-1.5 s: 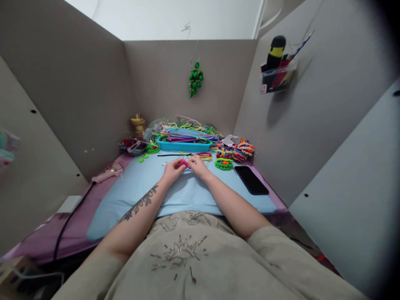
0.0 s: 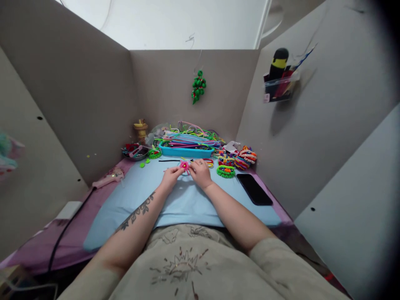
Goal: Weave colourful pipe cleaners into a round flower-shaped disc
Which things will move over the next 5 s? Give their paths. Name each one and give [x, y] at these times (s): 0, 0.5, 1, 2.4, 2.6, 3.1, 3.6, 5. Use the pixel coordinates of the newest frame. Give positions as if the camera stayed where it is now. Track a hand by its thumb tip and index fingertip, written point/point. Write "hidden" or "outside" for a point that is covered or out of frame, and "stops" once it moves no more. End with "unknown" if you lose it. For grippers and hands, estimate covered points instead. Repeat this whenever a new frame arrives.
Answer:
pink pipe cleaner flower with pastel loops: [185, 167] [185, 166] [185, 166] [194, 150] [195, 153] [183, 154] [178, 152] [159, 146]
left hand: [184, 168]/[185, 173] [184, 168]/[183, 174] [183, 170]/[183, 172] [192, 150]/[194, 155] [193, 153]/[195, 158] [183, 153]/[184, 161] [176, 150]/[177, 156] [157, 147]/[158, 150]
right hand: [189, 168]/[188, 169] [187, 168]/[188, 171] [188, 166]/[189, 170] [204, 156]/[206, 150] [206, 156]/[204, 155] [193, 135]/[189, 136] [186, 136]/[185, 137] [172, 139]/[171, 143]

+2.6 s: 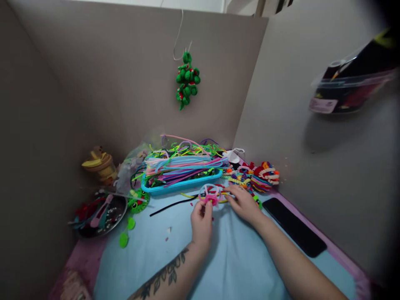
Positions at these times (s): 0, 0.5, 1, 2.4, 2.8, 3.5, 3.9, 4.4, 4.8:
pink pipe cleaner flower with pastel loops: [211, 197] [195, 207] [183, 203] [149, 208] [176, 207] [164, 202] [177, 207] [191, 214] [194, 206]
light blue pipe cleaner: hidden hidden hidden [159, 204] [199, 204] [206, 193] [202, 183] [234, 209] [235, 206]
left hand: [211, 201]/[213, 204] [195, 208]/[198, 216] [181, 205]/[183, 209] [148, 218]/[149, 214] [178, 216]/[174, 216] [165, 203]/[157, 205] [178, 207]/[168, 203] [190, 213]/[182, 204] [193, 215]/[185, 207]
right hand: [226, 195]/[221, 192] [195, 163]/[189, 165] [180, 160]/[179, 161] [170, 189]/[171, 195] [187, 212]/[182, 212] [182, 208]/[174, 210] [196, 186]/[190, 187] [202, 215]/[198, 215] [204, 211]/[200, 205]

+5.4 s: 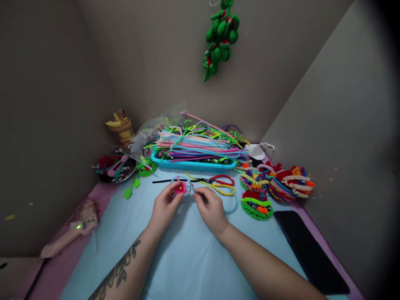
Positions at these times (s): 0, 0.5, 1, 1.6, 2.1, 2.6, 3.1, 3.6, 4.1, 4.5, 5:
pink pipe cleaner flower with pastel loops: [181, 187] [184, 188] [184, 190] [180, 196] [182, 198] [184, 199] [184, 196] [184, 198] [183, 198] [183, 197] [180, 195]
left hand: [183, 193]/[182, 182] [184, 195]/[177, 178] [185, 196]/[178, 180] [183, 200]/[184, 186] [184, 202]/[186, 189] [184, 203]/[188, 189] [183, 202]/[186, 187] [184, 203]/[188, 188] [184, 204]/[188, 190] [183, 202]/[186, 189] [181, 198]/[183, 185]
right hand: [196, 195]/[193, 193] [194, 200]/[192, 204] [194, 201]/[193, 205] [195, 202]/[189, 201] [193, 206]/[187, 205] [194, 205]/[189, 206] [195, 203]/[190, 205] [193, 203]/[189, 206] [193, 204]/[188, 206] [192, 202]/[187, 202] [195, 202]/[189, 202]

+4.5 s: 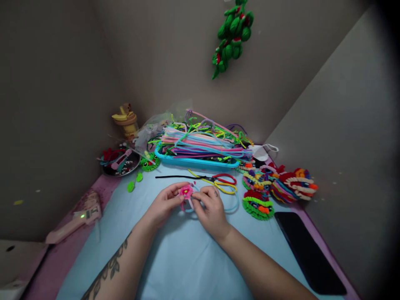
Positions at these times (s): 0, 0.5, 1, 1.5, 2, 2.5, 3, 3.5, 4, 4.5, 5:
pink pipe cleaner flower with pastel loops: [186, 193] [184, 190] [187, 193] [188, 194] [182, 187] [172, 190] [178, 142] [182, 142] [181, 139] stops
light blue pipe cleaner: [235, 197] [237, 197] [234, 196] [234, 196] [232, 198] [222, 202] [304, 126] [282, 148] [270, 154] [244, 134] [233, 167]
left hand: [187, 197]/[190, 185] [185, 193]/[187, 181] [187, 196]/[190, 184] [189, 197]/[192, 186] [184, 192]/[178, 177] [171, 197]/[165, 180] [180, 151]/[175, 133] [186, 146]/[183, 135] [184, 142]/[180, 133] [186, 141]/[179, 131] [184, 139]/[177, 131]
right hand: [195, 198]/[191, 198] [198, 197]/[192, 198] [198, 198]/[192, 200] [197, 197]/[192, 199] [197, 204]/[193, 202] [202, 195]/[197, 189] [206, 135]/[213, 127] [198, 138]/[197, 136] [194, 143]/[192, 137] [200, 138]/[209, 139] [194, 140]/[191, 136]

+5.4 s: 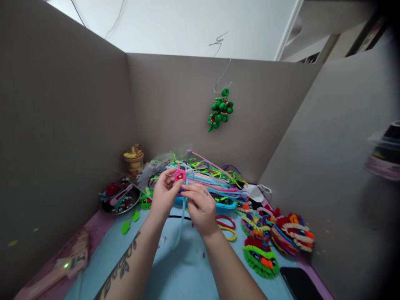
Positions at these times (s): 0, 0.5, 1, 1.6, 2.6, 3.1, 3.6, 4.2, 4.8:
pink pipe cleaner flower with pastel loops: [181, 176] [182, 176] [191, 184] [187, 183] [189, 184] [189, 181] [190, 181] [192, 184] [191, 185]
light blue pipe cleaner: [182, 222] [191, 225] [186, 229] [204, 181] [196, 199] [201, 180] [202, 181] [204, 183] hidden
left hand: [184, 179]/[177, 171] [183, 181]/[177, 171] [190, 193]/[190, 182] [189, 186]/[186, 176] [192, 187]/[189, 178] [192, 189]/[186, 175] [190, 188]/[187, 174] [193, 190]/[190, 176] [191, 191]/[190, 176]
right hand: [190, 195]/[179, 195] [189, 185]/[191, 183] [201, 181]/[202, 180] [210, 186]/[207, 185] [202, 195]/[193, 192] [196, 194]/[194, 194] [197, 197]/[194, 197] [201, 196]/[196, 196] [197, 192]/[197, 188]

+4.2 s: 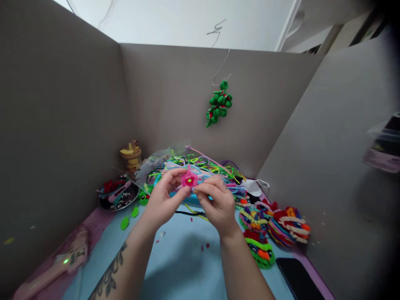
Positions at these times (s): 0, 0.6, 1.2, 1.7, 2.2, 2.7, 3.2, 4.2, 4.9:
pink pipe cleaner flower with pastel loops: [189, 179] [188, 180] [188, 181] [189, 181] [188, 180] [186, 181] [187, 181] [186, 181] [184, 187]
left hand: [190, 186]/[187, 172] [188, 187]/[187, 172] [186, 188]/[189, 176] [186, 187]/[189, 175] [187, 187]/[189, 177] [185, 186]/[187, 176] [185, 187]/[186, 176] [185, 187]/[187, 177] [184, 190]/[188, 181]
right hand: [198, 191]/[193, 191] [194, 188]/[194, 183] [190, 191]/[192, 196] [189, 192]/[192, 193] [195, 189]/[194, 190] [195, 187]/[189, 189] [189, 187]/[186, 186] [192, 185]/[192, 190] [194, 187]/[190, 187]

